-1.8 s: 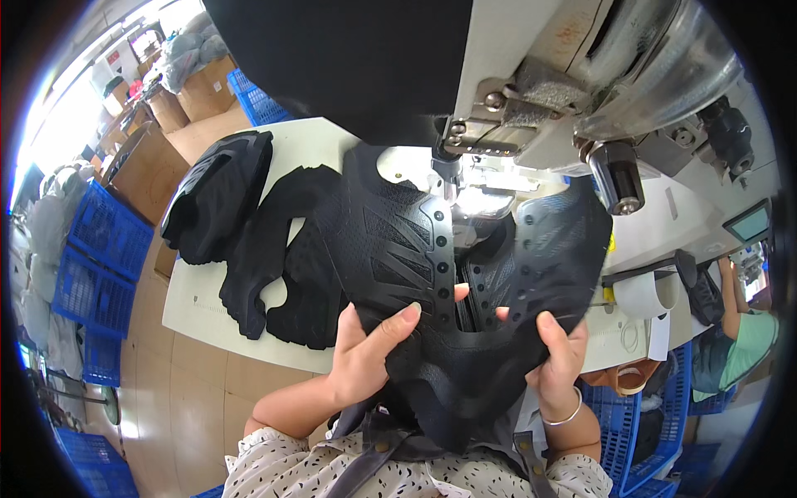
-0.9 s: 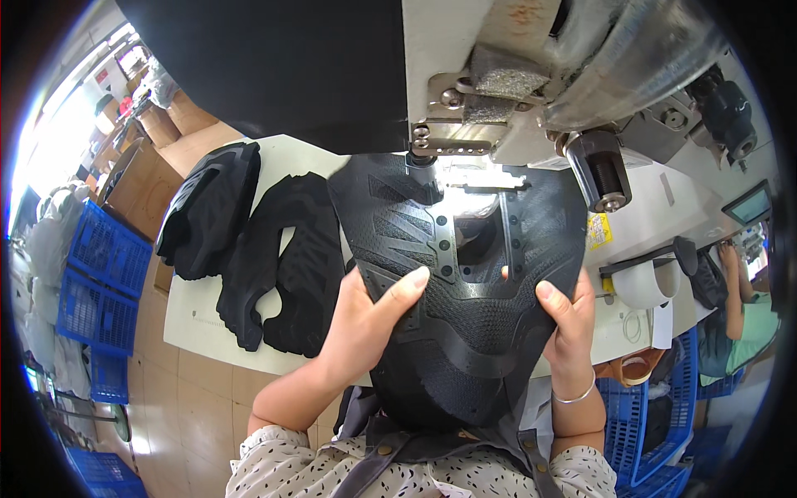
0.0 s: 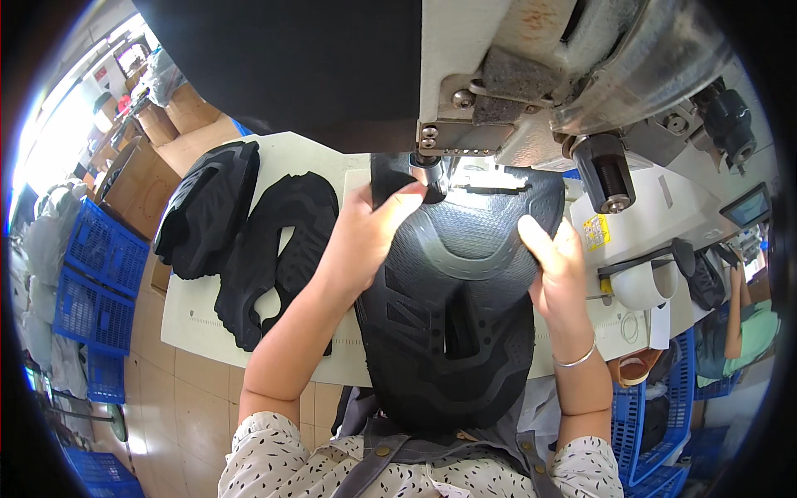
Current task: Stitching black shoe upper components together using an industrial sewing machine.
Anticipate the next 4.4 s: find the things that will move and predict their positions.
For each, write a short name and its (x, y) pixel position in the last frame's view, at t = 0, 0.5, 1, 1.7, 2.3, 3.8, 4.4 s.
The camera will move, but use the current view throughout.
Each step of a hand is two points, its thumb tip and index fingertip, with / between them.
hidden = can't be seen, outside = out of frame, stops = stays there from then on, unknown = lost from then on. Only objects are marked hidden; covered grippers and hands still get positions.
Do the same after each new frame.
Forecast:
black shoe upper: (467, 224) (462, 231) (428, 242) (455, 234) (467, 235) (428, 241) (445, 200)
left hand: (420, 187)/(431, 188) (402, 226)/(419, 242) (453, 252)/(464, 266) (443, 240)/(448, 248) (428, 216)/(433, 222) (387, 295)/(393, 298) (384, 219)/(388, 239)
right hand: (528, 215)/(521, 201) (503, 263)/(492, 274) (470, 351)/(457, 356) (555, 213)/(546, 186) (553, 224)/(548, 196) (542, 303)/(550, 263) (551, 233)/(549, 204)

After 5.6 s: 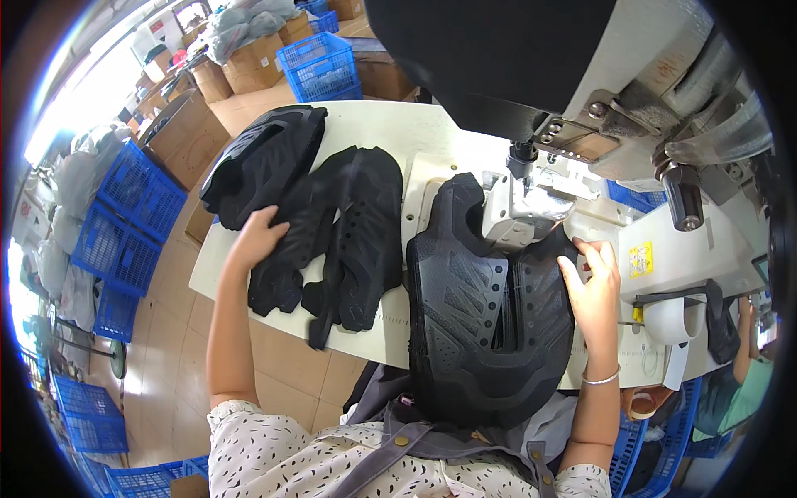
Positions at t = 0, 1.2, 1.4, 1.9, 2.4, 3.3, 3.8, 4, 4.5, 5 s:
black shoe upper: (355, 224) (386, 204) stops
black shoe upper: (496, 361) (513, 359) (506, 343) (530, 302) (529, 301) (540, 227) (535, 232) (531, 235) (508, 234) (530, 238)
left hand: (286, 226)/(279, 214) (456, 320)/(483, 318) (471, 302)/(487, 269) (505, 259)/(528, 241) (499, 278)/(507, 277) (503, 190)/(509, 192) (498, 216)/(501, 221) (494, 225)/(497, 241) (509, 235)/(520, 249) (520, 243)/(519, 265)
right hand: (565, 261)/(578, 242) (583, 304)/(565, 280) (576, 301)/(565, 271) (596, 276)/(583, 248) (599, 295)/(593, 269) (591, 233)/(584, 219) (572, 259)/(558, 265) (553, 273)/(542, 284) (505, 379)/(496, 374) (608, 239)/(605, 216)

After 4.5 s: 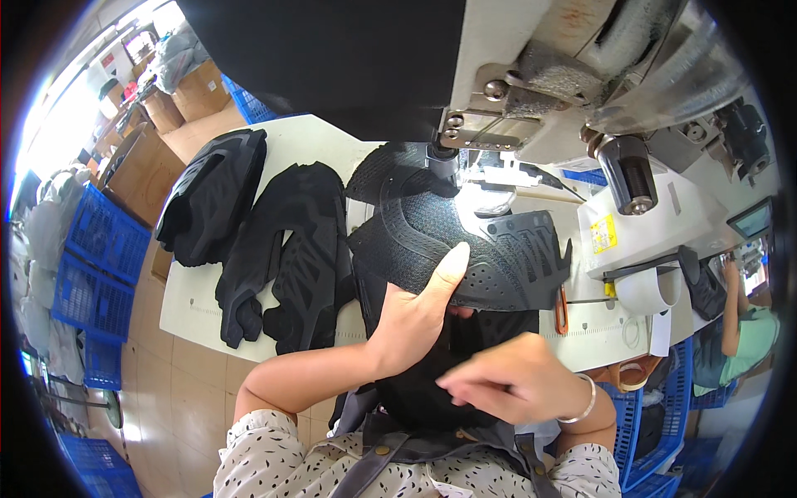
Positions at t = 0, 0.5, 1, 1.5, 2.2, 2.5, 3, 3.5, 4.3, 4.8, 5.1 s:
black shoe upper: (448, 237) (472, 239) (479, 232) (479, 237) (446, 243) (442, 241) (455, 234) (454, 199) (437, 192) (173, 175) (278, 245)
left hand: (446, 241)/(463, 252) (460, 246)/(464, 269) (452, 227)/(456, 240) (439, 216)/(447, 238) (432, 273)/(440, 264) (402, 269)/(408, 262) (398, 259)/(400, 258) (389, 208)/(340, 205) (385, 134)/(398, 144) (140, 241)/(136, 205) (236, 257)/(227, 244)
right hand: (465, 389)/(455, 385) (563, 225)/(557, 201) (561, 217)/(556, 193) (560, 235)/(554, 209) (557, 226)/(558, 203) (552, 250)/(554, 222) (562, 276)/(562, 245) (564, 224)/(555, 201) (556, 204)/(545, 188) (515, 250)/(524, 225) (518, 246)/(528, 225)

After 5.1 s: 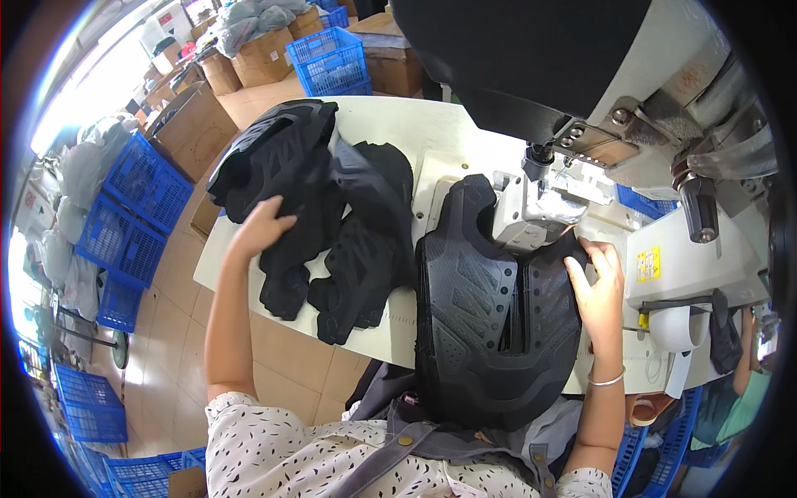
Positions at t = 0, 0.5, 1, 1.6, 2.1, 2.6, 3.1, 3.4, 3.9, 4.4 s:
black shoe upper: (336, 218) (361, 228) (373, 220) (376, 212) stops
black shoe upper: (504, 364) (504, 364) (504, 364) (504, 364) (507, 366) (516, 368) (521, 371) (520, 351) (544, 309) (545, 302)
left hand: (292, 222)/(284, 208) (317, 211)/(310, 190) (350, 202)/(392, 152) (354, 193)/(400, 151) (470, 395)/(512, 340) (472, 384)/(481, 307) (476, 334)/(524, 315) (482, 291)/(514, 288) (510, 261)/(539, 255) (509, 256)/(528, 259)
right hand: (572, 260)/(584, 242) (571, 261)/(581, 244) (570, 264)/(579, 246) (579, 258)/(581, 247) (579, 252)/(582, 245) (579, 338)/(586, 293) (600, 328)/(606, 295) (601, 306)/(601, 282) (611, 290)/(609, 255) (607, 305)/(611, 270)

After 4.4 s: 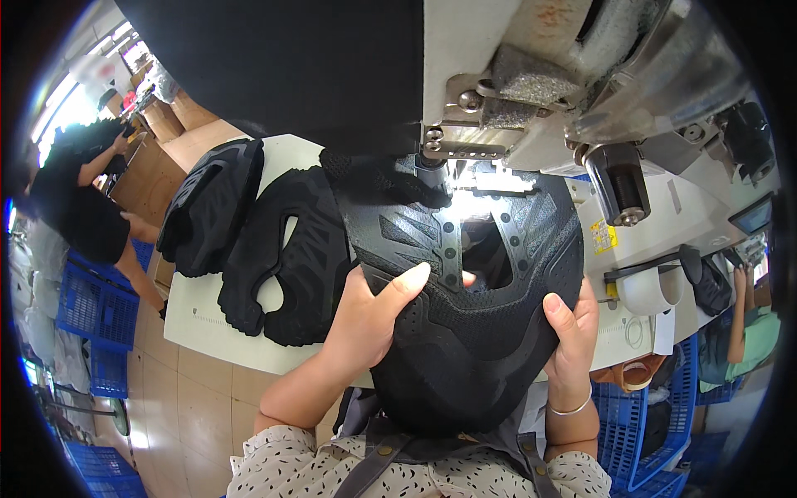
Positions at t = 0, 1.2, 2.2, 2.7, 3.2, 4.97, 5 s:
black shoe upper: (476, 309) (471, 237) (433, 238) (456, 247) (453, 248) (438, 258) (441, 259)
left hand: (427, 269)/(451, 266) (422, 187)/(434, 194) (458, 257)/(461, 263) (450, 256)/(454, 261) (435, 240)/(441, 245) (465, 292)/(474, 302) (461, 291)/(473, 296)
right hand: (554, 294)/(554, 254) (534, 243)/(527, 228) (529, 358)/(512, 351) (549, 220)/(542, 203) (550, 222)/(545, 207) (546, 271)/(548, 238) (557, 264)/(560, 233)

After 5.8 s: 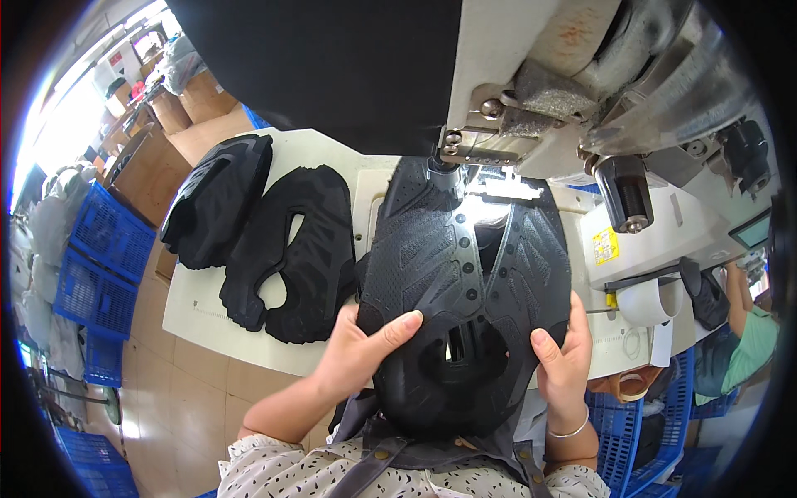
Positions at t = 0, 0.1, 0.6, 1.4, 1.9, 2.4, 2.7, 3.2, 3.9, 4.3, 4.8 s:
black shoe upper: (458, 255) (458, 265) (461, 233) (454, 204) (211, 174) (310, 237) (305, 244) stops
left hand: (414, 315)/(421, 301) (402, 317)/(406, 295) (398, 249)/(402, 251) (386, 148)/(408, 155) (191, 173)/(198, 141) (263, 234)/(253, 223) (345, 289)/(318, 233) (436, 374)/(459, 335) (437, 380)/(450, 335) (417, 374)/(395, 353) (414, 346)/(457, 299)
right hand: (534, 332)/(545, 283) (547, 332)/(556, 296) (561, 286)/(555, 274) (562, 241)/(553, 229) (545, 228)/(537, 207) (519, 281)/(535, 239) (516, 287)/(530, 244) (522, 252)/(523, 240) (529, 334)/(515, 299) (529, 346)/(509, 303) (545, 333)/(527, 284)

